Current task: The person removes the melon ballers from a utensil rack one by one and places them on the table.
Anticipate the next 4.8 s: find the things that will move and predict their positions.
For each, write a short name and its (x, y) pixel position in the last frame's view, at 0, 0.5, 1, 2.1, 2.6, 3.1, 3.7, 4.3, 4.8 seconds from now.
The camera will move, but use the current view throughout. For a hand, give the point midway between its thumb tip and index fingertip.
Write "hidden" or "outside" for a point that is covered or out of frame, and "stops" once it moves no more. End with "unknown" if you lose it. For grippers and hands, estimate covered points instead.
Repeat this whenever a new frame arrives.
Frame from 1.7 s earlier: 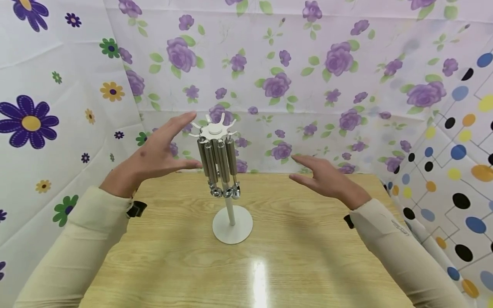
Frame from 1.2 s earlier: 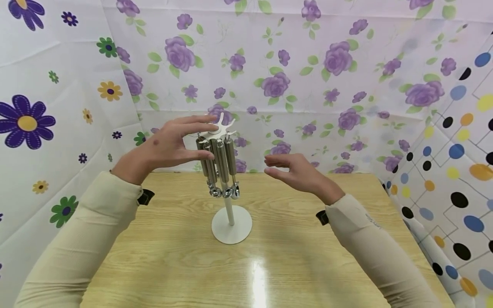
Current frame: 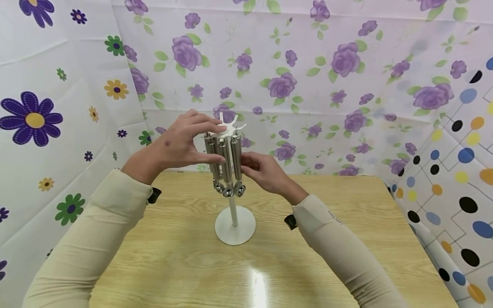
large steel scoop: (239, 163) (246, 159) (259, 163) (272, 189) (273, 200) (272, 213) (271, 222) stops
right hand: (235, 162) (243, 161) (255, 166) (268, 189) (269, 199) (269, 208) (267, 215) (267, 218) (269, 213)

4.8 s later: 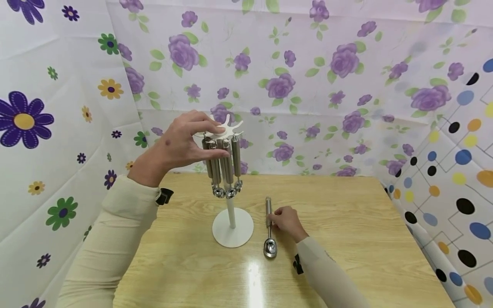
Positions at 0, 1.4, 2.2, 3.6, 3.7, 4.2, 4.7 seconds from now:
steel melon baller: hidden (237, 162) (237, 162) (249, 158) (253, 160) (266, 170) (274, 179)
right hand: (267, 214) (263, 169) (239, 158) (245, 160) (249, 163) (261, 172) (269, 181)

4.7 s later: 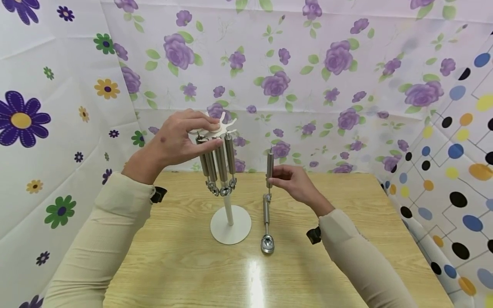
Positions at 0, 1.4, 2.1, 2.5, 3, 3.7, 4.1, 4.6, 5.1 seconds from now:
steel melon baller: (270, 175) (285, 207) (289, 214) (288, 217) (287, 219) stops
right hand: (265, 178) (280, 206) (284, 212) (283, 213) (282, 215) (281, 215) (281, 215) (282, 213) (282, 191)

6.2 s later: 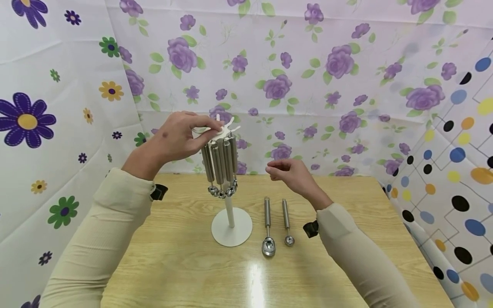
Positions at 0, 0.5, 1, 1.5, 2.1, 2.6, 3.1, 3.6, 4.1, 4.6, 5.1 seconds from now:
steel melon baller: (234, 161) (234, 161) (234, 160) (239, 157) (264, 164) (273, 172) (279, 175) (284, 178) (291, 182) (297, 189) (301, 194)
right hand: (264, 168) (245, 158) (228, 159) (234, 157) (258, 169) (268, 174) (273, 176) (278, 179) (286, 184) (291, 190) (295, 193)

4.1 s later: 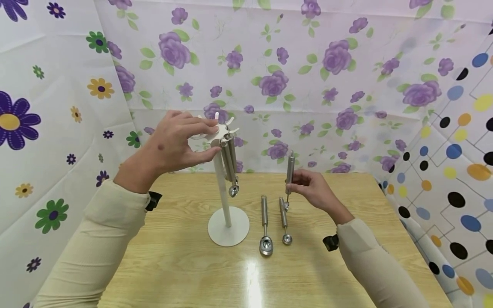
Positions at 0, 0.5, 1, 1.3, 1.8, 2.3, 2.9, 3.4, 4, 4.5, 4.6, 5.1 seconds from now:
steel melon baller: (289, 181) (295, 188) (299, 193) (300, 195) (301, 198) (303, 201) (304, 204) (305, 206) (304, 210) (303, 216) stops
right hand: (283, 183) (288, 189) (292, 192) (294, 194) (295, 198) (297, 201) (298, 203) (299, 204) (298, 206) (297, 211) stops

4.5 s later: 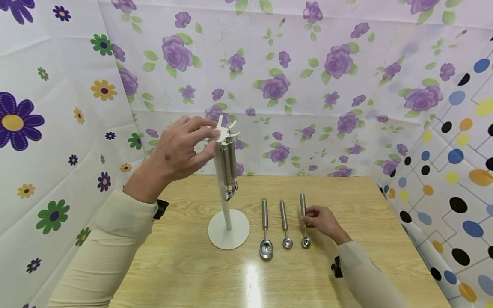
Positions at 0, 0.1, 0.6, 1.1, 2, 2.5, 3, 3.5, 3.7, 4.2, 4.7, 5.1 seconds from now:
steel melon baller: (304, 219) (304, 220) (300, 222) (300, 224) (298, 223) (301, 233) stops
right hand: (298, 214) (298, 215) (296, 217) (295, 218) (296, 219) (295, 196) (283, 181) (266, 169) (258, 165) (237, 157) (227, 158) (232, 158)

